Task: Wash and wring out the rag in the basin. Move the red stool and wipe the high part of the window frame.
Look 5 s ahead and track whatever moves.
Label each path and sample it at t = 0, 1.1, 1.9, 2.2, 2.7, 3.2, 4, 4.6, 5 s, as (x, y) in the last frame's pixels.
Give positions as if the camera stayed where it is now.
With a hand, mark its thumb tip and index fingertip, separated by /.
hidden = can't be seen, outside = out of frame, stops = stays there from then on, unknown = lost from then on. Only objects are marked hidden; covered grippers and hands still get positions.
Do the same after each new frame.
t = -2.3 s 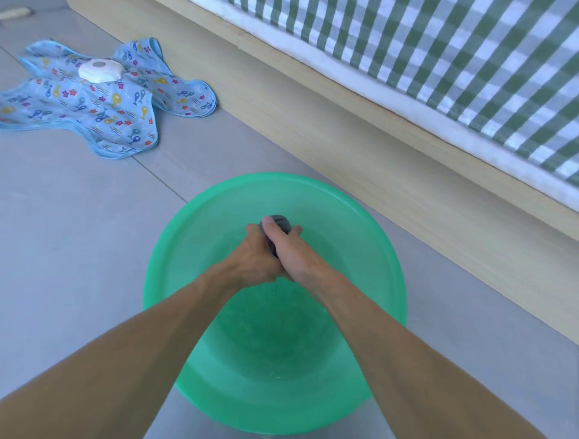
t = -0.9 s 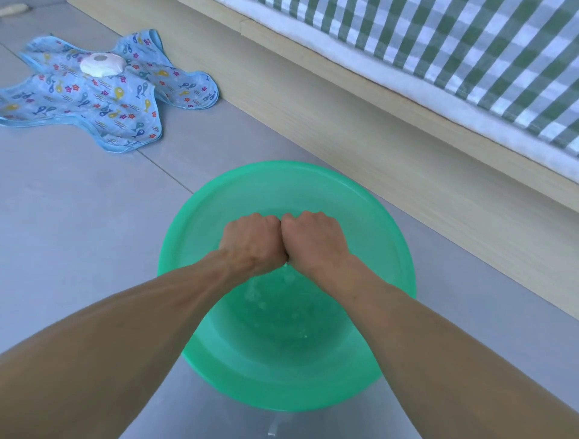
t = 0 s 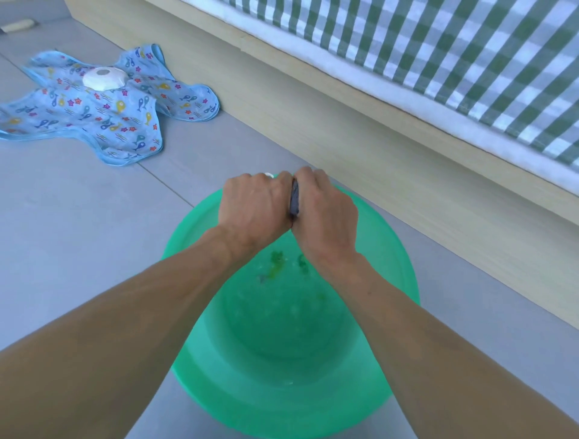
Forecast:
gray rag: (294, 198) (216, 34) hidden hidden hidden hidden hidden hidden hidden
left hand: (274, 211)/(279, 205) (196, 57)/(211, 34) unknown
right hand: (303, 210)/(299, 194) (174, 42)/(181, 56) unknown

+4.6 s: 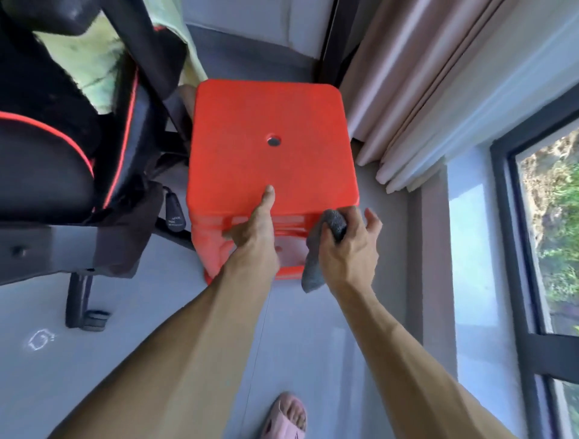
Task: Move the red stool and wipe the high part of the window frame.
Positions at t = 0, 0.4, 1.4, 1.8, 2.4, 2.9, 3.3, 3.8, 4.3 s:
gray rag: (318, 249) (304, 263) outside outside hidden hidden hidden hidden hidden
red plastic stool: (271, 167) (272, 179) (294, 430) outside hidden hidden hidden hidden hidden
left hand: (270, 184)/(243, 221) (276, 214)/(228, 245) outside/(196, 426) outside unknown
right hand: (329, 223)/(332, 218) (315, 218)/(320, 220) outside outside unknown

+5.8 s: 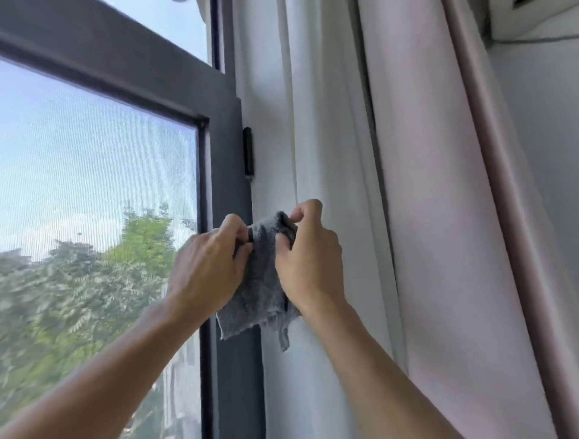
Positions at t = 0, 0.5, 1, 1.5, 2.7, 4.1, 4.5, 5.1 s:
gray rag: (259, 281) (216, 119) (202, 75) (198, 69) (113, 35) outside outside outside
left hand: (247, 241)/(241, 239) (208, 68)/(212, 64) (183, 45)/(191, 54) (149, 43)/(154, 43) outside outside outside unknown
right hand: (282, 226)/(294, 217) (243, 100)/(240, 95) (206, 71)/(215, 74) (185, 54)/(197, 55) (72, 6)/(90, 17) outside outside outside

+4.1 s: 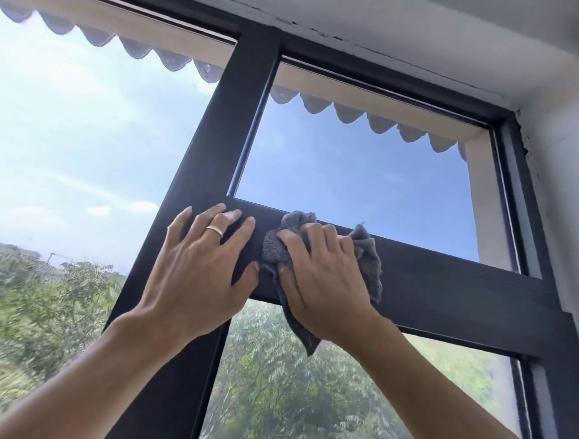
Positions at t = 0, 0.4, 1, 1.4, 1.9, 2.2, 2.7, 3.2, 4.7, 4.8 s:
gray rag: (317, 262) (298, 262) (235, 242) (197, 201) (215, 152) (224, 129) (241, 95) (239, 100) (268, 73) (263, 83)
left hand: (254, 263)/(245, 227) (228, 265)/(216, 221) (183, 269)/(146, 210) (160, 250)/(132, 196) (171, 206)/(148, 155) (195, 169)/(166, 126) (210, 144)/(191, 96) (219, 145)/(198, 88) (222, 148)/(190, 88) (222, 149)/(190, 89)
right hand: (285, 259)/(288, 237) (269, 258)/(271, 232) (204, 246)/(200, 218) (166, 218)/(151, 199) (175, 156)/(183, 155) (186, 131)/(192, 132) (208, 89)/(207, 90) (207, 93)/(207, 91) (254, 54)/(269, 35) (245, 66)/(258, 43)

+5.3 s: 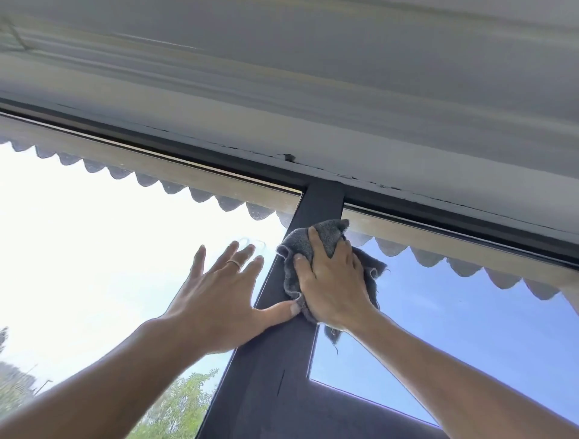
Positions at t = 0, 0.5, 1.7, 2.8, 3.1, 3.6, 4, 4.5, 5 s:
gray rag: (324, 264) (325, 276) (381, 411) outside outside outside outside outside outside
left hand: (299, 300)/(266, 246) (283, 329)/(258, 282) (320, 408)/(287, 319) outside/(431, 396) outside/(490, 410) outside/(540, 418) outside outside outside
right hand: (302, 250)/(314, 224) (300, 258)/(318, 230) (335, 420)/(329, 354) outside/(524, 430) outside outside outside outside outside

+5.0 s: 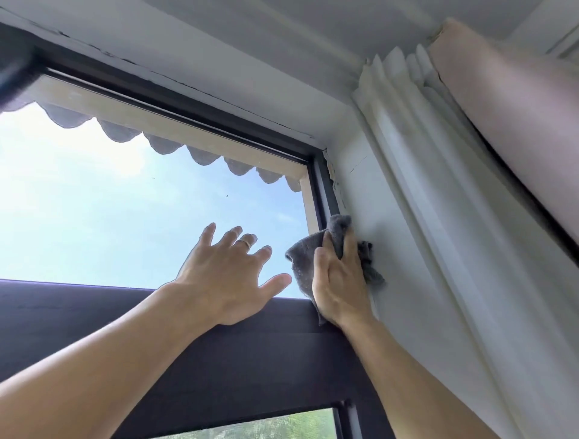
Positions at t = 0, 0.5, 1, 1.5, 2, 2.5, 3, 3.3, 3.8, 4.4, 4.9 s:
gray rag: (327, 256) (340, 240) (341, 224) (333, 180) (329, 170) (295, 142) (299, 144) (286, 143) (244, 126) (211, 116) (213, 121)
left hand: (289, 271)/(274, 241) (286, 255)/(274, 224) (284, 238)/(281, 203) (281, 219)/(277, 187) (265, 198)/(260, 171) (237, 182)/(234, 155) (227, 175)/(228, 149) (212, 177)/(211, 147) (169, 162)/(167, 131) (113, 158)/(117, 120) (88, 155)/(97, 125)
right hand: (323, 247)/(325, 231) (334, 238)/(340, 219) (327, 229)/(332, 213) (316, 189)/(324, 177) (312, 178)/(320, 171) (276, 151)/(282, 136) (268, 145)/(286, 129) (251, 136)/(271, 123) (222, 128)/(235, 112) (176, 114)/(199, 96) (185, 119)/(212, 103)

